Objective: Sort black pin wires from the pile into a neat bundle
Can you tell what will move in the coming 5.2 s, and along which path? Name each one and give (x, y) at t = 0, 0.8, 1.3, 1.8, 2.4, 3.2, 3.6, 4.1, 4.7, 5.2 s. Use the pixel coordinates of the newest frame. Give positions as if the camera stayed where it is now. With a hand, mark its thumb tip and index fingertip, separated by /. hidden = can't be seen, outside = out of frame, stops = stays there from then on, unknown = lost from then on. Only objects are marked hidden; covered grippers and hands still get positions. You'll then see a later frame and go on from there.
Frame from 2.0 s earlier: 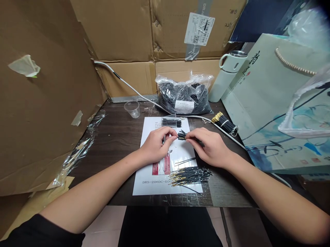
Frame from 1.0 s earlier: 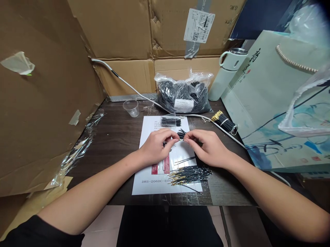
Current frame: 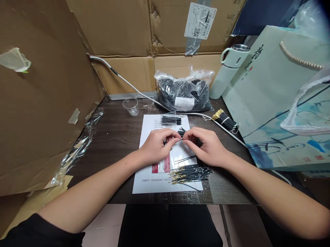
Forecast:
black pin wire: (184, 139) (184, 139) (186, 134) (186, 133) hidden hidden hidden hidden hidden hidden
black pin wire: (185, 160) (185, 160) (185, 160) (185, 160) (185, 160) (184, 138) (186, 134) (186, 135) stops
left hand: (178, 139)/(180, 140) (179, 142)/(179, 139) (171, 137)/(172, 134) (165, 134)/(164, 132) (167, 138)/(168, 137) (173, 133)/(173, 134) (175, 133)/(175, 135) (175, 134)/(176, 135) (177, 137)/(178, 140) (178, 137)/(179, 140)
right hand: (186, 141)/(185, 143) (187, 139)/(186, 142) (189, 134)/(188, 135) (187, 133)/(187, 134) (188, 160)/(187, 161) (190, 140)/(187, 142) (192, 136)/(189, 138) (191, 137)/(189, 140) (189, 138)/(187, 141) (190, 139)/(186, 141)

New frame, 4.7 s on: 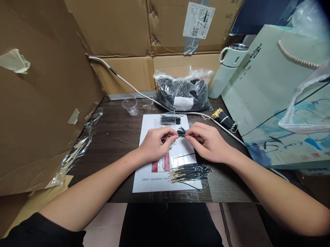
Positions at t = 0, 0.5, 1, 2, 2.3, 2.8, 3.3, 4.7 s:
black pin wire: (184, 156) (184, 156) (184, 156) (184, 156) (184, 156) (184, 156) (182, 156) (185, 131)
left hand: (177, 136)/(178, 139) (177, 137)/(178, 139) (178, 138)/(179, 141) (178, 139)/(179, 137) (168, 137)/(168, 133) (164, 139)/(166, 138) (165, 136)/(164, 138) (177, 133)/(178, 133)
right hand: (189, 137)/(186, 140) (190, 138)/(185, 141) (189, 139)/(184, 141) (188, 138)/(185, 140) (190, 133)/(187, 134) (189, 133)/(187, 133) (184, 154)/(182, 158) (190, 134)/(186, 135)

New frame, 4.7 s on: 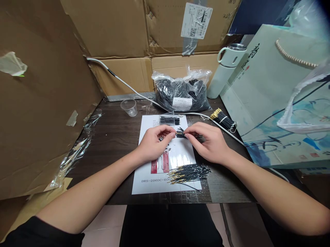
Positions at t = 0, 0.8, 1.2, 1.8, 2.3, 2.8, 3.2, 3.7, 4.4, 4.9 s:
left hand: (176, 134)/(176, 134) (177, 138)/(179, 139) (177, 140)/(180, 139) (177, 140)/(178, 139) (177, 140)/(177, 138) (162, 137)/(164, 139) (158, 145)/(159, 147) (160, 146)/(162, 147) (172, 141)/(173, 141) (173, 142)/(174, 143)
right hand: (188, 135)/(184, 136) (186, 139)/(183, 140) stops

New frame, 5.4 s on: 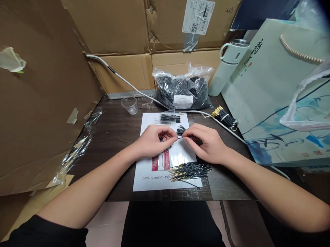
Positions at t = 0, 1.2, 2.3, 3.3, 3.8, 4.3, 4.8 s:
bunch of black sleeved wires: (181, 130) (181, 130) (181, 130) (187, 131) (190, 132) stops
left hand: (178, 140)/(178, 140) (177, 139)/(178, 140) (174, 138)/(175, 135) (163, 130)/(165, 131) (164, 130)/(165, 131) (166, 132)/(167, 131) (167, 132)/(168, 131)
right hand: (187, 139)/(183, 140) (186, 137)/(183, 140) (187, 135)/(185, 137) (189, 138)/(189, 130) (197, 139)/(195, 132) (202, 140)/(198, 133) (199, 137)/(194, 131)

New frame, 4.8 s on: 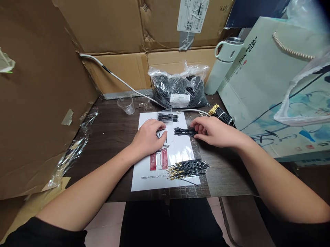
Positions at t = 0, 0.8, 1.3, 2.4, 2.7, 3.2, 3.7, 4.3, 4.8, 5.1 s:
bunch of black sleeved wires: (187, 132) (187, 132) (186, 132) (184, 132) (187, 129) (186, 134) (183, 135) (181, 134) (187, 121) (185, 123)
left hand: (165, 131)/(165, 130) (164, 131)/(164, 129) (161, 127)/(159, 120) (168, 127)/(165, 113) (165, 126)/(165, 115) (181, 140)/(188, 126) (174, 134)/(179, 135) (171, 134)/(176, 135) (169, 128)/(165, 113) (171, 128)/(169, 115)
right hand: (196, 135)/(192, 130) (191, 137)/(191, 126) (190, 137)/(188, 128) (191, 134)/(190, 134) (191, 134)/(193, 134) (187, 141)/(186, 140) (184, 141)/(184, 142) (181, 139)/(185, 142) (190, 126)/(197, 130) (189, 126)/(194, 132)

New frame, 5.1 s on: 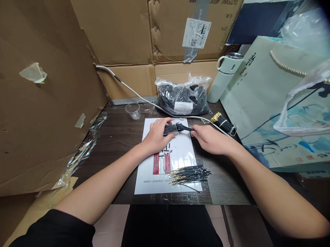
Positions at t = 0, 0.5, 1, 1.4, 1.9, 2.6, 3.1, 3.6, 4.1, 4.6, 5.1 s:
bunch of black sleeved wires: (188, 129) (190, 127) (184, 135) (184, 137) stops
left hand: (175, 134)/(174, 122) (170, 132)/(169, 121) (173, 132)/(175, 125) (176, 133)/(178, 133) (175, 133)/(177, 134) (174, 133)/(176, 134) (173, 132)/(176, 133) (173, 133)/(176, 133) (174, 131)/(175, 132) stops
right hand: (192, 133)/(197, 138) (193, 131)/(198, 138) (185, 138)/(192, 146) (184, 140)/(191, 148) (185, 140)/(192, 148) stops

